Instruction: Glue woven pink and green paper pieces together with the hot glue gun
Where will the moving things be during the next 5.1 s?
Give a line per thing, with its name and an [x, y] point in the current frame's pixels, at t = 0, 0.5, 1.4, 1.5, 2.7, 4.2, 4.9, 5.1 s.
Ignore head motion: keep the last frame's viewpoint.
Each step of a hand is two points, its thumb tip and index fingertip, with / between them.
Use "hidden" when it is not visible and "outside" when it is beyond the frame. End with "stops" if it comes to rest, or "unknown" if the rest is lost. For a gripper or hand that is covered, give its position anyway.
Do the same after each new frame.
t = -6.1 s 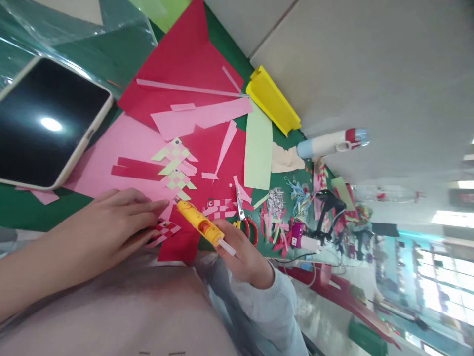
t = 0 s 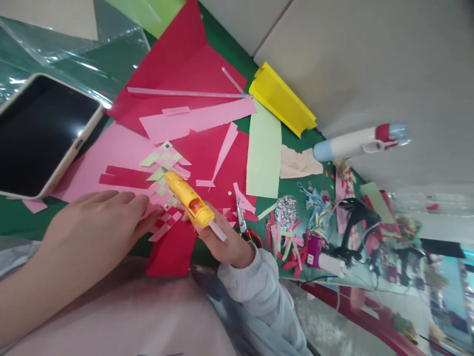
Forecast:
yellow hot glue gun: [190, 200] [193, 202] [229, 202] [226, 200] [224, 189] stops
right hand: [196, 224]/[180, 211] [197, 225]/[181, 214] [234, 221]/[236, 205] [227, 216]/[234, 202] [185, 221]/[174, 212] [189, 224]/[173, 212] [195, 229]/[172, 215] [197, 244]/[181, 230]

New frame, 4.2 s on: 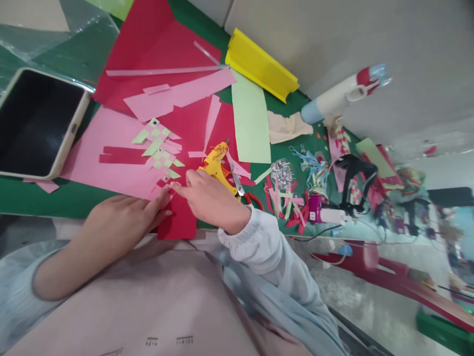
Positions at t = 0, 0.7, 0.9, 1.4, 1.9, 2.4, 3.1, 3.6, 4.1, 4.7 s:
left hand: [165, 221]/[169, 198] [160, 219]/[166, 196] [152, 212]/[163, 194] [164, 224]/[165, 195] [169, 232]/[165, 198] [163, 225]/[164, 200] [147, 186]/[156, 174] [137, 177]/[156, 166] [143, 178]/[157, 172] [142, 179]/[145, 178]
right hand: [188, 191]/[172, 185] [194, 194]/[172, 187] [199, 208]/[183, 200] [198, 208]/[185, 203] [194, 215]/[182, 216] [198, 219]/[178, 214] [192, 170]/[172, 161] [187, 169]/[171, 163] [187, 167]/[172, 166] [182, 165]/[168, 160]

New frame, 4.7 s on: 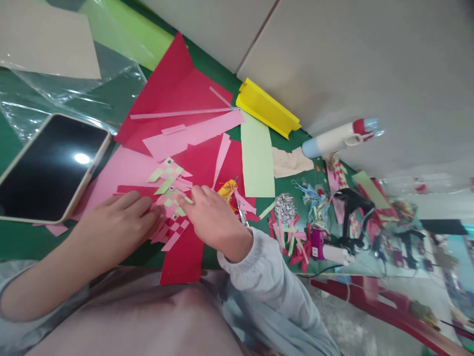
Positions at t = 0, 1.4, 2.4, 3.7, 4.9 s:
green and pink woven paper fish chain: [170, 186] [174, 189] [175, 188] [165, 191] [160, 187]
pink and red woven paper fish: [173, 230] [170, 233] [171, 235] [163, 249] [160, 243]
left hand: [151, 217]/[154, 214] [161, 190]/[157, 181] [175, 191]/[167, 161] [163, 199]/[152, 159] [159, 199]/[146, 162]
right hand: [192, 204]/[177, 196] [192, 213]/[184, 210] [196, 213]/[185, 211] [173, 225]/[188, 220] [187, 200]/[195, 202]

